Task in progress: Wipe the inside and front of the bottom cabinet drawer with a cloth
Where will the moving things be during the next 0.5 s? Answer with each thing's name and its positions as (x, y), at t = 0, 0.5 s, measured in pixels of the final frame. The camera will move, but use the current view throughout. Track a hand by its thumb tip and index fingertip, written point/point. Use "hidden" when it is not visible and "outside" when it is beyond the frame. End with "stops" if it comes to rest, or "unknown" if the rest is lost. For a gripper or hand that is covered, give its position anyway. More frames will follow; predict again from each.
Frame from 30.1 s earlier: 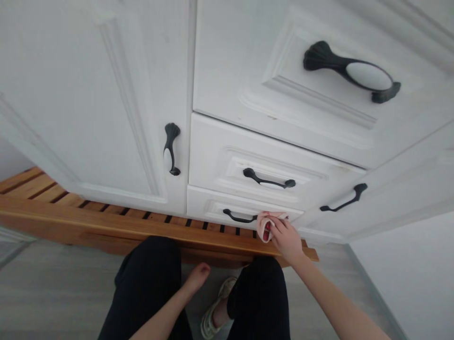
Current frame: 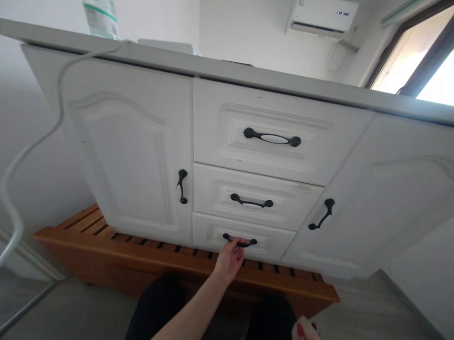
white bottom drawer with black handle: (240, 239) (238, 287)
left hand: (238, 240)/(238, 240) (230, 294)/(231, 293)

